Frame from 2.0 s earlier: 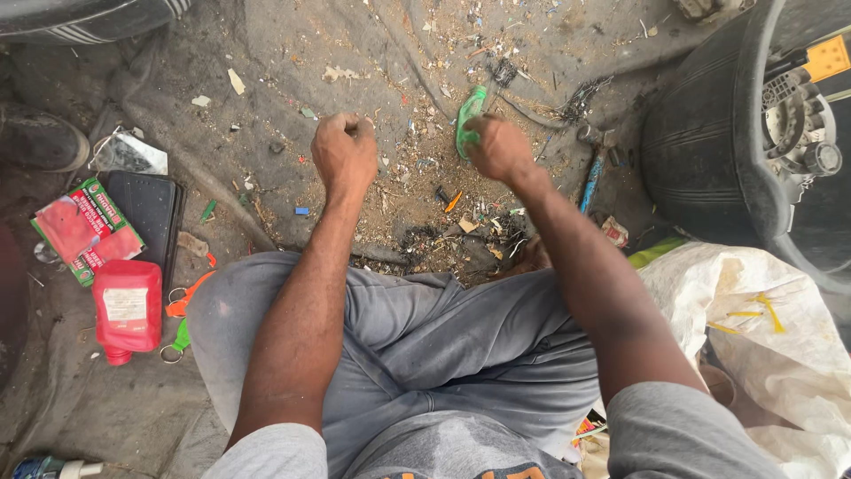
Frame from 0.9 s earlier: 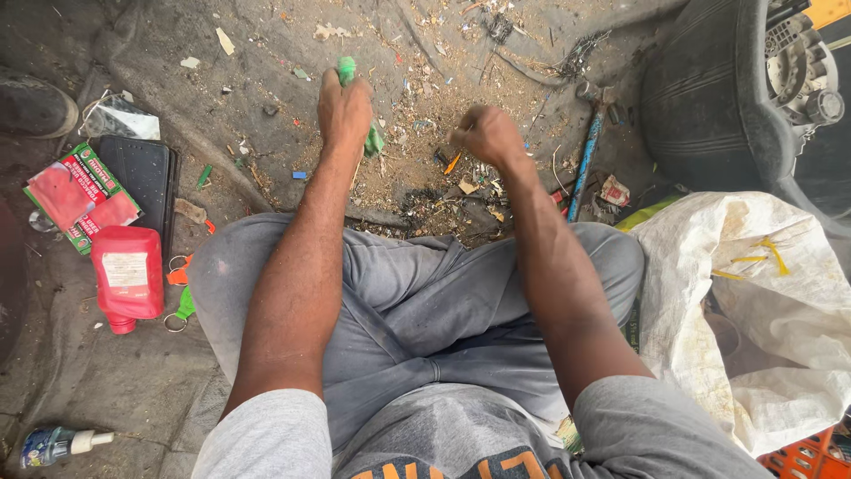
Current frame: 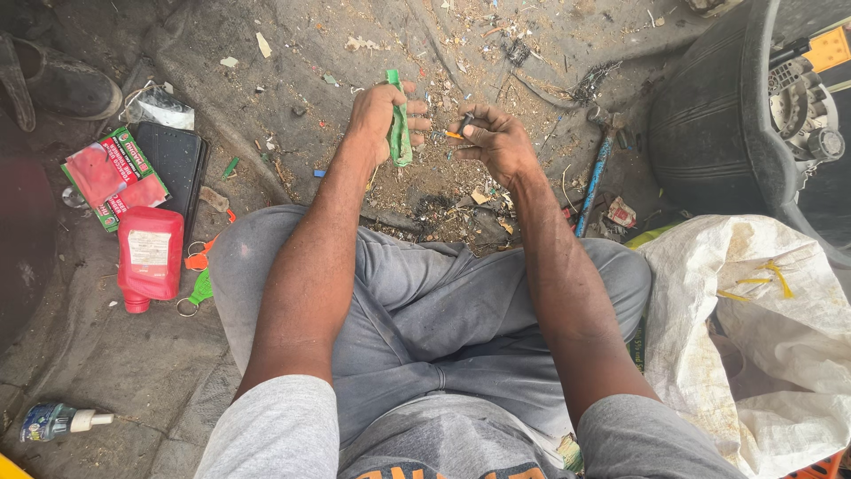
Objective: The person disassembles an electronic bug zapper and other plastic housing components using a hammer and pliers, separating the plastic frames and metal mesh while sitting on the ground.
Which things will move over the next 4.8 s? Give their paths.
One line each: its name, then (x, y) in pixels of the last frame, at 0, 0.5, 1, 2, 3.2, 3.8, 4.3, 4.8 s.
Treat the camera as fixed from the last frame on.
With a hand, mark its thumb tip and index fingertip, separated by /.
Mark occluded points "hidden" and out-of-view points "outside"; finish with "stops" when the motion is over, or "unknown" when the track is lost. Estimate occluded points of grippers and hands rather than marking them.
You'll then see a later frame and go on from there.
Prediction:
green plastic piece: (399, 120) (409, 124) (473, 96) hidden hidden hidden hidden hidden
black oval mirror housing with metal stem: hidden hidden hidden hidden (559, 22) (452, 86) (423, 76) (426, 55)
blue-handled claw hammer: (598, 166) (598, 166) (598, 166) (598, 166) (598, 166) (598, 166) (599, 173) (591, 109)
left hand: (400, 98)/(409, 85) (429, 108)/(433, 105) (423, 93)/(403, 76) (417, 103)/(408, 93) (425, 94)/(406, 59) (406, 139)/(398, 135) (370, 129)/(362, 129) (373, 117)/(365, 115)
right hand: (468, 128)/(462, 113) (459, 118)/(458, 106) (483, 114)/(481, 115) (771, 53)/(802, 39) (599, 12)/outside (592, 175)/(612, 172) (586, 174)/(595, 175) (568, 101)/(581, 96)

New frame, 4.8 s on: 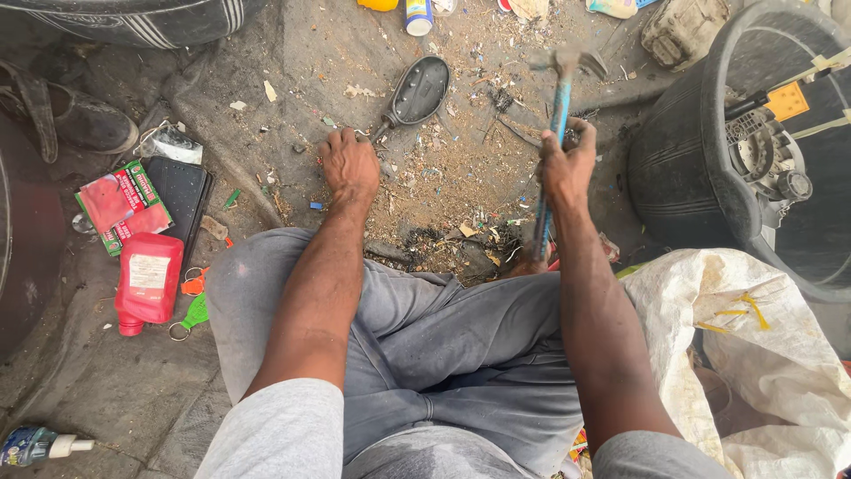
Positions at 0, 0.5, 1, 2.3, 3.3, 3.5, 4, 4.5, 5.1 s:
black oval mirror housing with metal stem: (418, 93) (417, 77) (410, 73) (400, 80) (409, 97) (410, 96) (396, 74) (395, 95) (412, 52)
blue-handled claw hammer: (557, 133) (421, 124) (427, 123) (435, 110) (416, 148) (433, 81) (404, 87) (404, 125) (410, 112)
white oval plastic cover: hidden hidden hidden (389, 73) (424, 101) (418, 101) (403, 76) (394, 104) (428, 48)
left hand: (367, 148)/(360, 146) (370, 141)/(361, 136) (373, 141)/(367, 135) (365, 137)/(358, 145) (355, 135)/(350, 128) (355, 131)/(349, 131) (359, 131)/(352, 127) (359, 136)/(355, 125) (364, 136)/(356, 128)
right hand: (547, 135)/(559, 131) (426, 159)/(437, 168) (428, 148)/(434, 166) (437, 134)/(445, 154) (420, 160)/(428, 171) (451, 124)/(449, 129) (428, 115)/(446, 128) (430, 132)/(445, 141) (429, 130)/(445, 131)

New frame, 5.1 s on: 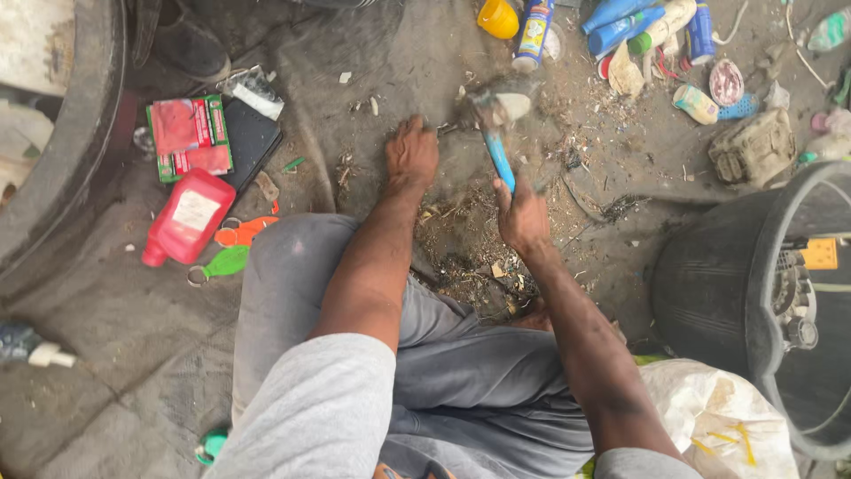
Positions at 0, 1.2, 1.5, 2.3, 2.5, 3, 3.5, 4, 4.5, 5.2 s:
black oval mirror housing with metal stem: (495, 105) (487, 154) (482, 146) (476, 143) (482, 132) (501, 214) (511, 193) (538, 225) (506, 234) (516, 204)
blue-handled claw hammer: (500, 160) (545, 197) (518, 204) (523, 205) (532, 230) (539, 237) stops
white oval plastic cover: (511, 106) hidden hidden hidden hidden (495, 223) (499, 201) (493, 220) (486, 240) (498, 208)
left hand: (424, 161)/(418, 151) (444, 179)/(431, 176) (427, 179)/(419, 185) (424, 181)/(420, 192) (435, 176)/(427, 180) (461, 210)/(437, 198) (479, 184)/(452, 173) (495, 213)/(459, 187) (482, 210)/(451, 183) (464, 184)/(432, 181)
right hand: (497, 178)/(507, 184) (519, 209)/(508, 225) (490, 218)/(485, 240) (500, 207)/(487, 223) (510, 212)/(505, 226) (480, 234)/(523, 201) (482, 207)/(529, 204) (501, 268)/(549, 216) (489, 259)/(512, 224) (514, 225)/(550, 208)

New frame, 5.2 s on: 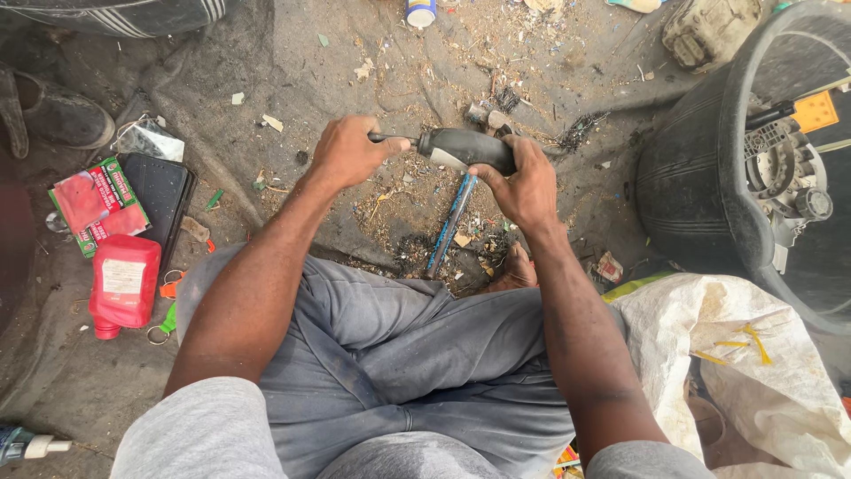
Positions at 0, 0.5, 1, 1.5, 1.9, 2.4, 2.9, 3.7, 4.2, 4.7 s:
black oval mirror housing with metal stem: (465, 149) (438, 152) (395, 116) (395, 73) (394, 73) (400, 73) (391, 65) (393, 70) (396, 74) (380, 78)
blue-handled claw hammer: (465, 190) (465, 190) (465, 190) (440, 139) (401, 130) (371, 141) hidden hidden (573, 6) (381, 101)
white oval plastic cover: (448, 160) (425, 163) (395, 121) (396, 82) (392, 80) (398, 80) (390, 71) (393, 78) (397, 80) (375, 84)
left hand: (405, 145)/(372, 151) (380, 148)/(349, 143) (321, 119)/(318, 131) (325, 98)/(324, 111) (329, 96)/(328, 115) (332, 99)/(333, 105) (334, 99)/(332, 113) (333, 103)/(334, 114) stops
right hand: (469, 172)/(505, 142) (431, 169)/(473, 145) (453, 193)/(484, 190) (448, 165)/(463, 145) (426, 153)/(436, 132) (409, 150)/(423, 153) (579, 129)/(567, 109) (504, 89)/(503, 100) (571, 68)/(562, 67) (413, 129)/(417, 146)

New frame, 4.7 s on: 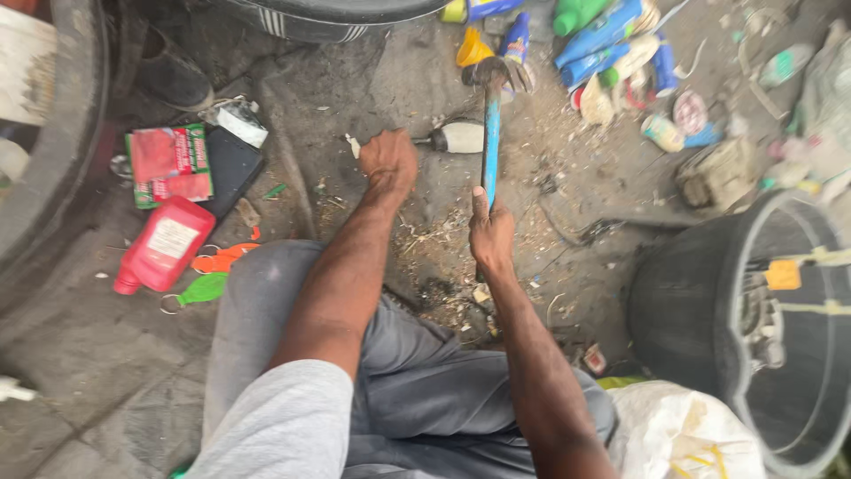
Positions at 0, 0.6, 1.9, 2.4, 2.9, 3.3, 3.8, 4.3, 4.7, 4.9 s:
black oval mirror housing with metal stem: (461, 133) (479, 127) (490, 210) (491, 196) (502, 191) (500, 191) (501, 227) (502, 232) (498, 244) (472, 213)
blue-handled claw hammer: (491, 153) (669, 238) (547, 213) stops
white oval plastic cover: (463, 137) (484, 132) (484, 214) (480, 198) (472, 213) (465, 225) (457, 241) stops
left hand: (414, 145)/(413, 152) (413, 142)/(411, 152) (452, 199)/(424, 185) (459, 186)/(432, 176) (481, 195)/(455, 197) (479, 194)/(466, 205) (484, 210)/(462, 191) (476, 217)/(454, 216) (475, 204)/(450, 200) (446, 180)/(421, 166)
right hand: (492, 183)/(487, 198) (500, 201)/(501, 220) (479, 232)/(514, 214) (483, 205)/(511, 217) (492, 200)/(500, 225) (491, 207)/(486, 220) (516, 194)/(508, 207) (546, 198)/(514, 212) (533, 208)/(491, 234) (511, 195)/(474, 203)

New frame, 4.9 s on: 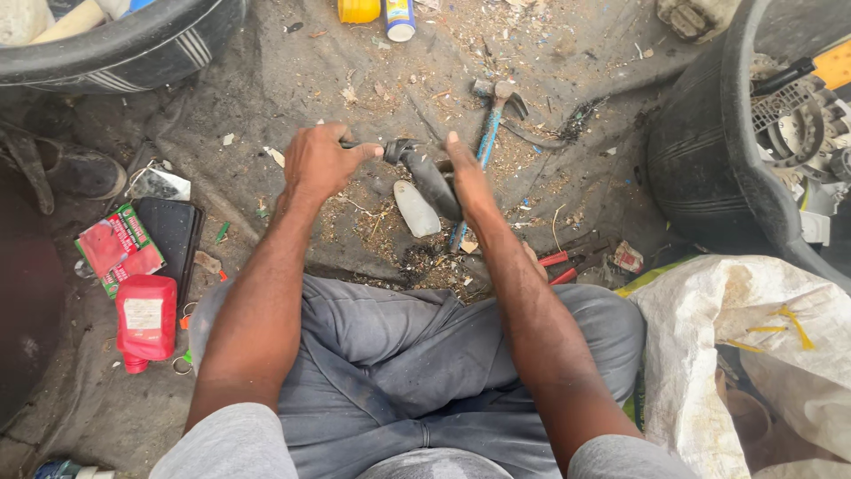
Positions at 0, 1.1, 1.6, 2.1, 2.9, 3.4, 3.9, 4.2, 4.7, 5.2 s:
black oval mirror housing with metal stem: (425, 173) (411, 92) (406, 81) (406, 101) (396, 75) (392, 72) (405, 65) (401, 67) (462, 193) (425, 160)
blue-handled claw hammer: (484, 149) (654, 106) (654, 87) (404, 73) (662, 125) (457, 133) (427, 145) (473, 124) (468, 221) (468, 221)
left hand: (380, 153)/(350, 151) (366, 119)/(358, 130) (364, 123)/(358, 128) (365, 137)/(365, 142) (368, 121)/(365, 135) (370, 125)/(366, 133) (371, 126)/(369, 141) (372, 112)/(374, 131) (406, 186)/(387, 181) (423, 196)/(419, 204)
right hand: (457, 136)/(428, 159) (516, 167)/(554, 123) (567, 125)/(631, 51) (409, 143)/(417, 128) (604, 157)/(627, 104) (461, 193)/(472, 180) (429, 179)/(451, 174) (469, 172)/(476, 176) (475, 190)/(514, 137) (438, 166)/(442, 182)

